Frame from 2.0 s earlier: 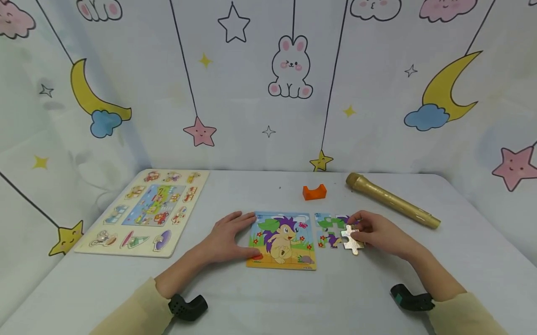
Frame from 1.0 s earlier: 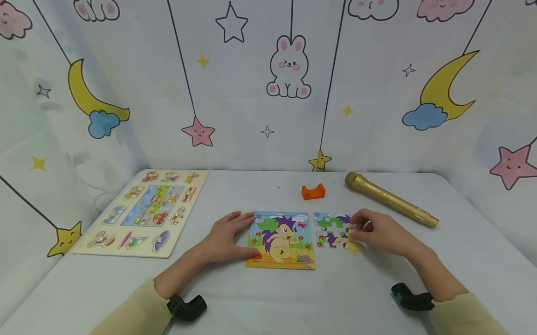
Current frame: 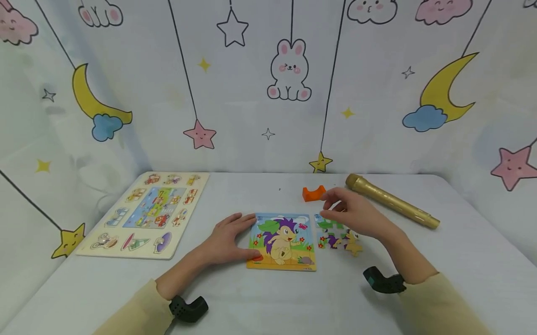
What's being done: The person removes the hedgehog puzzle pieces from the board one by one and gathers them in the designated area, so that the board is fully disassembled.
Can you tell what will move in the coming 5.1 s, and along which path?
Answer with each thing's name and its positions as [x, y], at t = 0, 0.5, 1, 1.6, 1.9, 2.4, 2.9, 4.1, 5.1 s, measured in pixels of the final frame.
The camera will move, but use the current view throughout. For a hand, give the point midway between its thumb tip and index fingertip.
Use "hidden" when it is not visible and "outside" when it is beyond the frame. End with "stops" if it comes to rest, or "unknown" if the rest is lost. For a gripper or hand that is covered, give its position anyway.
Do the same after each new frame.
hedgehog snout and flower jigsaw piece: [303, 240] [303, 240] [301, 239] [301, 238] [301, 238] [298, 235] [297, 235] [327, 224] [375, 243]
right hand: [323, 210] [293, 220] [295, 238] [295, 241] [294, 240] [295, 239] [296, 238] [327, 223] [373, 240]

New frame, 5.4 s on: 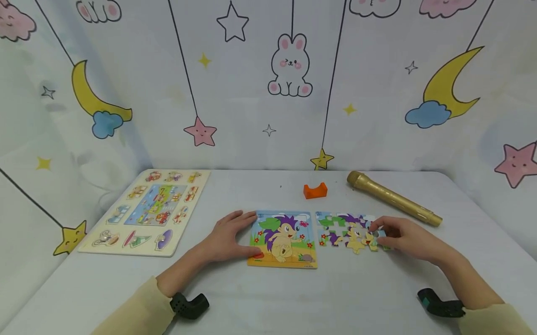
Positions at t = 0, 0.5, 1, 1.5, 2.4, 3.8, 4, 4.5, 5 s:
right hand: [374, 238] [377, 238] [376, 239] [378, 242] [369, 228] [265, 245] [264, 248] [262, 249] [260, 245]

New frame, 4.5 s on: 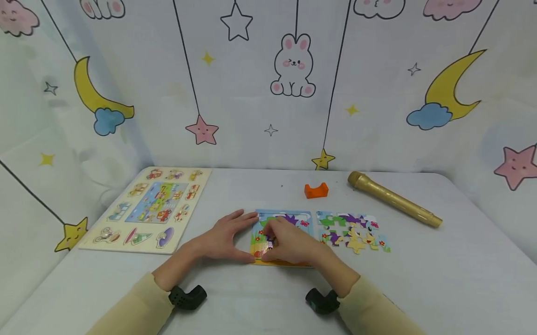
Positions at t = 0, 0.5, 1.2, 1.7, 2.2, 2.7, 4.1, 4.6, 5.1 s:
corner jigsaw piece with red rock: [261, 252] [261, 249] [274, 242] [319, 250] [333, 262] stops
right hand: [264, 248] [262, 244] [275, 232] [320, 239] [334, 252] [332, 252] [326, 247] [297, 243] [287, 250]

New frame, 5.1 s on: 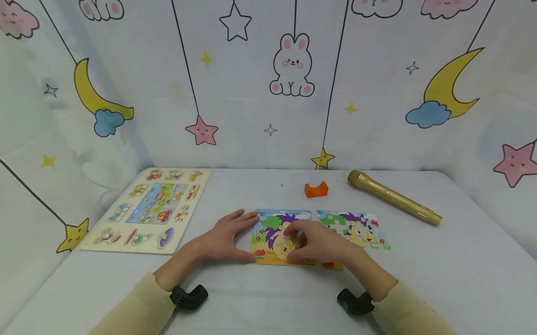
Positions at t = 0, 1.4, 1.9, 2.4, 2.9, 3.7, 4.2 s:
hedgehog feet jigsaw piece: [284, 252] [287, 245] [315, 244] [354, 255] [361, 260] stops
right hand: [287, 249] [294, 240] [321, 235] [361, 252] [365, 255] stops

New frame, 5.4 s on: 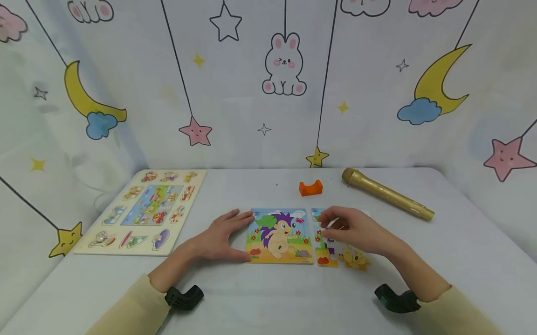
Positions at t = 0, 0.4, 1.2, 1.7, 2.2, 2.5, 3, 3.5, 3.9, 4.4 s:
corner jigsaw piece with gray rock: [302, 252] [302, 252] [300, 251] [297, 249] [299, 247] [307, 238] [353, 248] [382, 258] stops
right hand: [323, 231] [295, 232] [296, 247] [294, 246] [295, 241] [307, 234] [351, 239] [379, 249] stops

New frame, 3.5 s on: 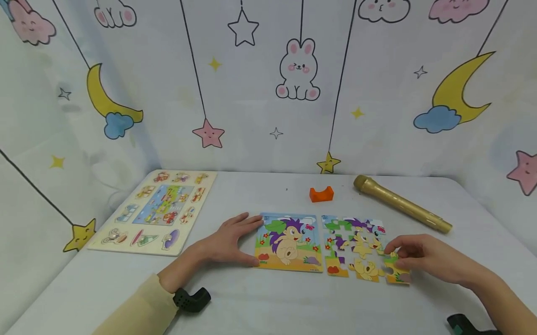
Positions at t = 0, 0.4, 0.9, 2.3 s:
right hand: [393, 260] [392, 261] [391, 263] [389, 237]

